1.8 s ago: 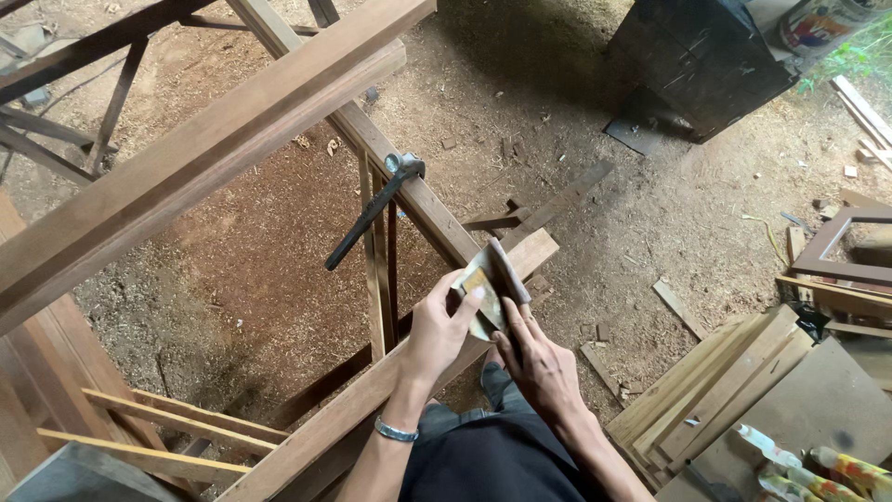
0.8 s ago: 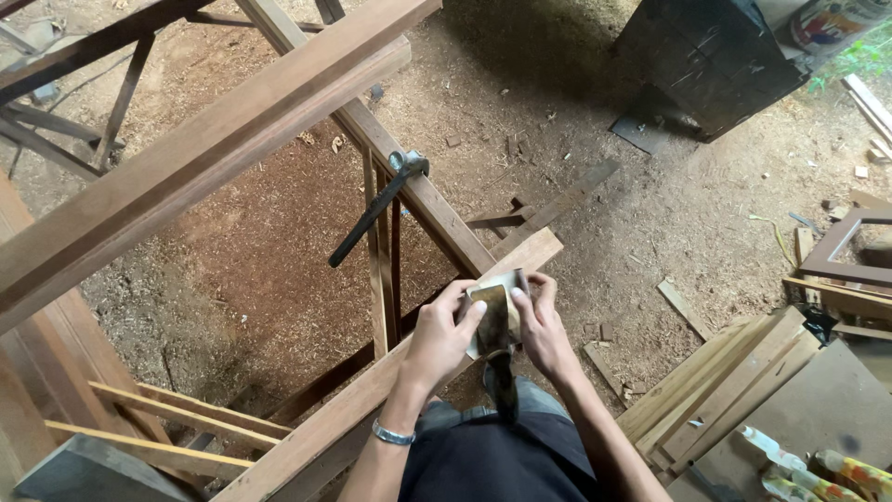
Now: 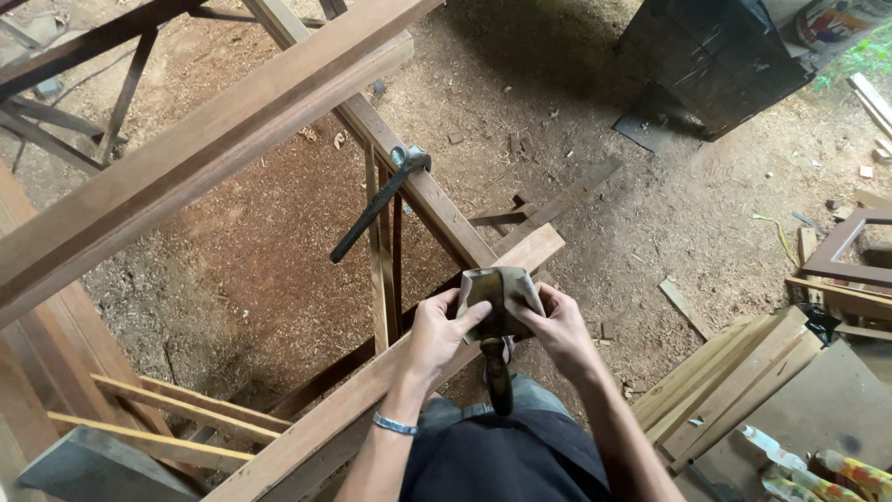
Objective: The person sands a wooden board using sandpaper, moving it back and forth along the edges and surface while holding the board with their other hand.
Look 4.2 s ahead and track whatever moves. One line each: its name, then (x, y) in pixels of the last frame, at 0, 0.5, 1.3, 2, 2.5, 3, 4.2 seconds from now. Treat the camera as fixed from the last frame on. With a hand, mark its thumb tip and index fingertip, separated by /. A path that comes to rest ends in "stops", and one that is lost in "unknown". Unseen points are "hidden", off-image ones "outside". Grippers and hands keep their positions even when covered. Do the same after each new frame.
folded sandpaper sheet: (499, 297) (504, 297) (496, 295) (525, 288) (517, 289) (522, 298) (515, 278)
dark-handled scraper tool: (496, 370) (487, 364) (459, 362) hidden hidden hidden (494, 375)
left hand: (488, 305)/(488, 293) (483, 302)/(486, 297) (482, 299)/(471, 277) (516, 300)/(507, 261) (506, 303)/(494, 301) (515, 316)/(509, 306) (504, 313)/(507, 304)
right hand: (508, 304)/(508, 301) (507, 314)/(504, 312) (534, 307)/(527, 321) (536, 309)/(528, 293) (540, 303)/(533, 308) (526, 300)/(527, 295) (526, 287)/(512, 288)

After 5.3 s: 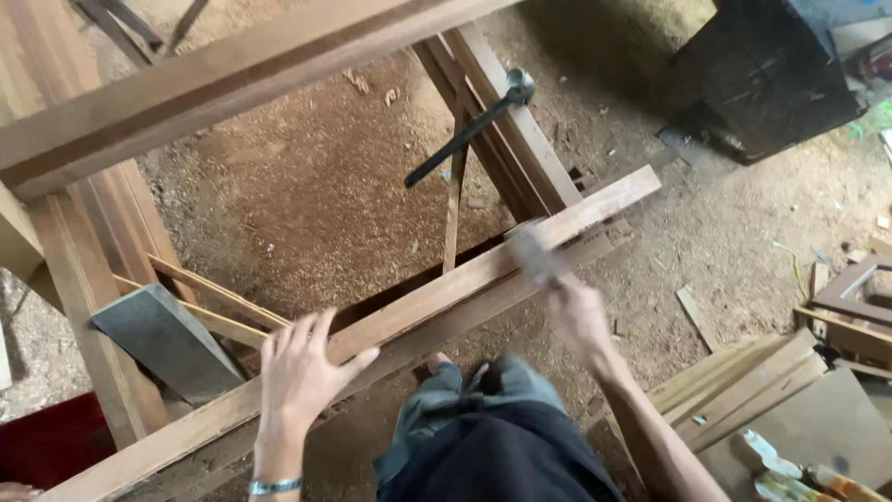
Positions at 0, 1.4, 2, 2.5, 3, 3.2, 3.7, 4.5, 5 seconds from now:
folded sandpaper sheet: (534, 254) (576, 218) (470, 276) (453, 299) (492, 274) (650, 208) (634, 186) (639, 221) (658, 193)
dark-handled scraper tool: (553, 282) (586, 250) (521, 298) (473, 334) hidden hidden hidden hidden hidden
long wooden board: (383, 325) (402, 313) (404, 320) (408, 325) (418, 316) (417, 321) (407, 323) stops
left hand: (377, 351)/(330, 310) (362, 359)/(328, 336) (352, 367)/(327, 337) (357, 360)/(331, 333) (367, 355)/(341, 331) (365, 360)/(339, 334) (363, 365)/(335, 341) stops
right hand: (569, 273)/(553, 251) (554, 245)/(552, 256) (519, 305)/(526, 305) (489, 308)/(490, 311) (550, 282)/(540, 273) (635, 233)/(633, 239) (633, 213)/(627, 221) (657, 229)/(634, 219) (658, 212)/(645, 224)

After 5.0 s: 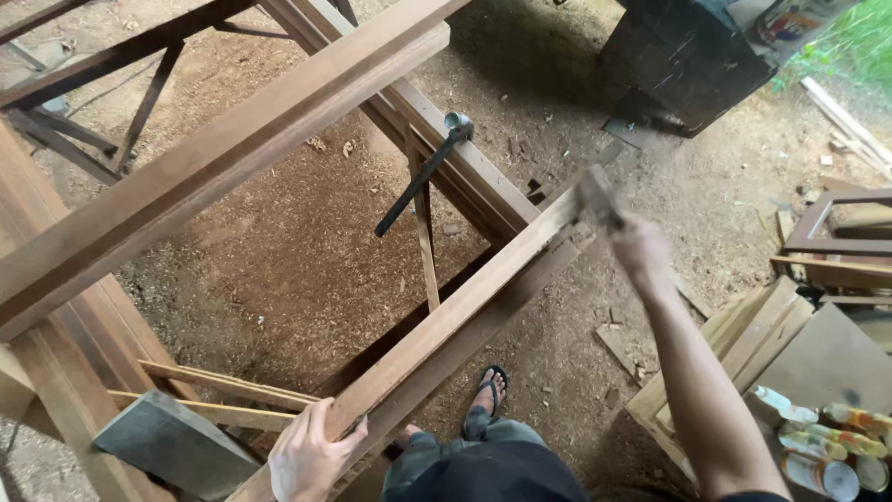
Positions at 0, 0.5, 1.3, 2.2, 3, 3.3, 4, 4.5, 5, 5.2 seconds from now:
folded sandpaper sheet: (598, 198) (603, 185) (537, 232) (528, 268) (506, 261) (531, 221) (589, 187) (598, 271) (528, 273) (508, 280)
dark-handled scraper tool: hidden hidden hidden hidden hidden hidden hidden (594, 340) (544, 353) (538, 359)
long wooden board: (394, 365) (398, 362) (397, 359) (392, 369) (382, 379) (390, 363) (396, 357) (394, 360) (390, 366) (390, 366)
right hand: (601, 215)/(594, 227) (607, 207)/(610, 207) (596, 233)/(577, 226) (540, 290)/(528, 304) (529, 289)/(531, 301) (554, 246)/(546, 233) (597, 208)/(589, 219) (600, 288)/(589, 309) (530, 298)/(521, 319) (516, 308)/(515, 330)

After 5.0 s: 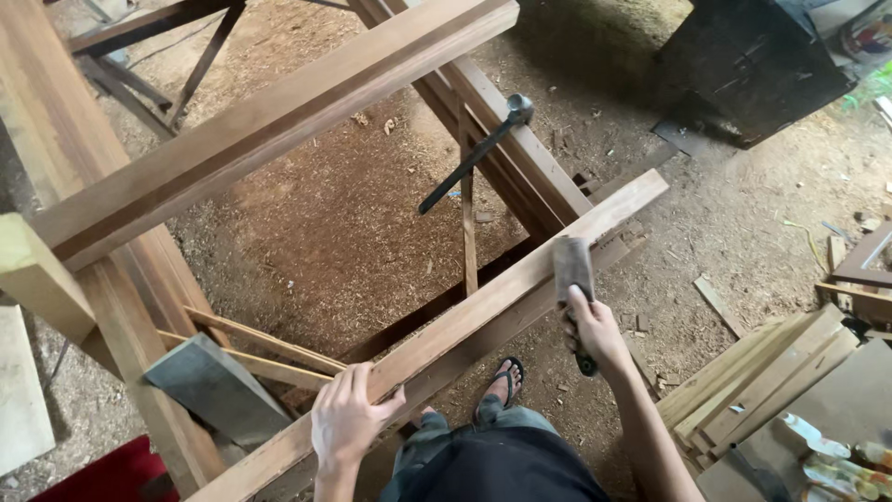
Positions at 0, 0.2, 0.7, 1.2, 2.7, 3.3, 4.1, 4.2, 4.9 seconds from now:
folded sandpaper sheet: (573, 268) (550, 273) (518, 282) (503, 291) (433, 342) (442, 339) (437, 344) (437, 344) (430, 341)
dark-handled scraper tool: (581, 349) (574, 354) (540, 326) (534, 326) (458, 381) (468, 349) (458, 370) stops
long wooden board: (425, 344) (425, 345) (421, 348) (422, 347) (393, 376) stops
left hand: (403, 390)/(369, 372) (404, 390)/(370, 371) (403, 391)/(371, 367) (406, 391)/(370, 363) (416, 349)/(396, 324) (421, 351)/(421, 331) (423, 345)/(417, 331) (422, 346)/(417, 329) (428, 345)/(407, 319)
right hand: (572, 292)/(560, 313) (556, 302)/(553, 323) (532, 316)/(553, 274) (522, 323)/(529, 291) (462, 358)/(465, 350) (468, 340)/(474, 351) (457, 356)/(461, 357) (453, 357)/(458, 355) (446, 353)/(450, 345)

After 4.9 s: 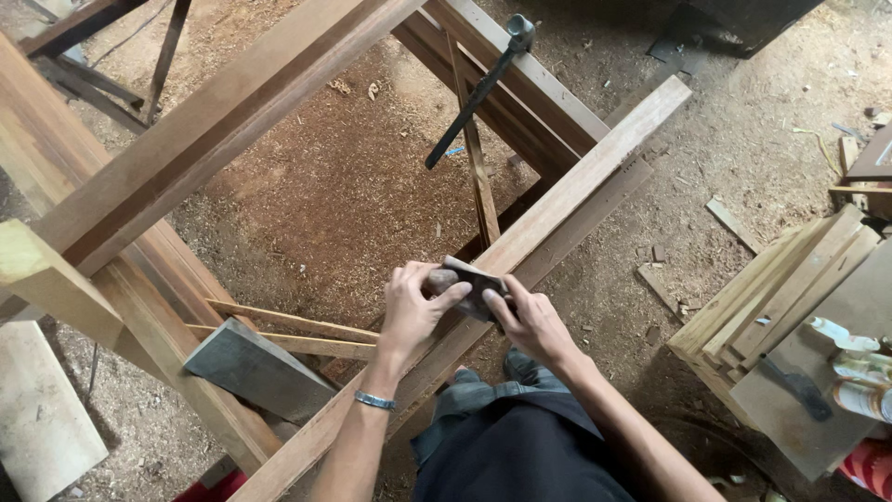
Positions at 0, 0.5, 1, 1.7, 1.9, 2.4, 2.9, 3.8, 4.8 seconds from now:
folded sandpaper sheet: (471, 286) (476, 282) (472, 284) (457, 284) (462, 284) (468, 273) (467, 279) (474, 281) (519, 215)
dark-handled scraper tool: (500, 314) (514, 309) (509, 305) (511, 297) (515, 297) (506, 282) (502, 284) (517, 296) hidden
left hand: (470, 290)/(444, 269) (473, 280)/(464, 267) (471, 289)/(465, 273) (458, 284)/(450, 269) (460, 278)/(453, 267) (469, 274)/(447, 267) (451, 268)/(456, 258) (456, 303)/(454, 272) (424, 357)/(383, 322)
right hand: (489, 295)/(491, 288) (509, 272)/(506, 278) (498, 281)/(498, 280) (507, 300)/(508, 298) (512, 298)/(512, 293) (487, 281)/(528, 299) (489, 284)/(536, 298) (500, 293)/(523, 255) (540, 254)/(528, 222)

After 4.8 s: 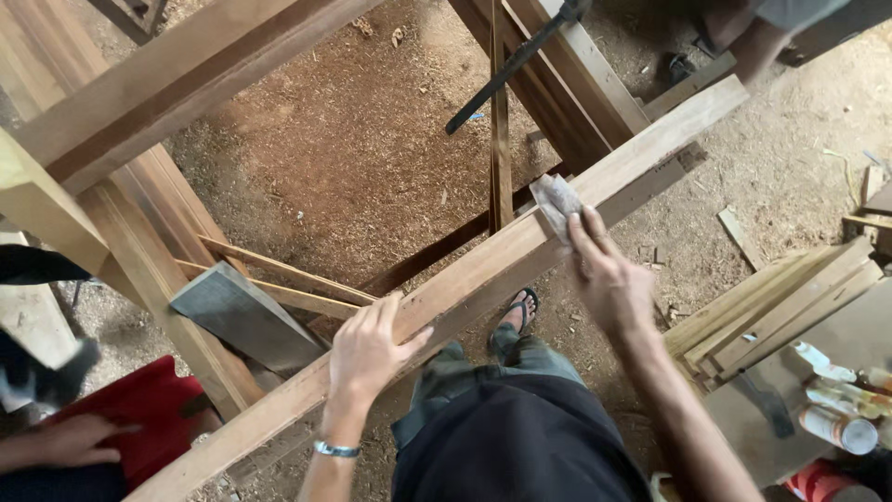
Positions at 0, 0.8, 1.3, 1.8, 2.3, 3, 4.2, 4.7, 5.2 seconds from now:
folded sandpaper sheet: (556, 204) (579, 195) (639, 172) (688, 132) (703, 130) (658, 146) (681, 112) (654, 120) (581, 171)
long wooden board: (446, 290) (455, 285) (463, 279) (486, 257) (471, 247) (460, 243) (458, 236) (461, 237) (467, 239)
left hand: (431, 334)/(393, 292) (428, 334)/(400, 304) (424, 332)/(400, 300) (416, 330)/(398, 295) (382, 336)/(383, 314) (349, 333)/(360, 303) (373, 327)/(336, 300) (374, 324)/(336, 299) (384, 322)/(348, 299)
right hand: (569, 247)/(565, 212) (597, 212)/(571, 172) (671, 198)/(642, 155) (680, 161)/(646, 130) (692, 195)/(654, 174) (680, 182)/(647, 150) (665, 176)/(630, 152) (660, 175)/(626, 148) (650, 172)/(609, 158)

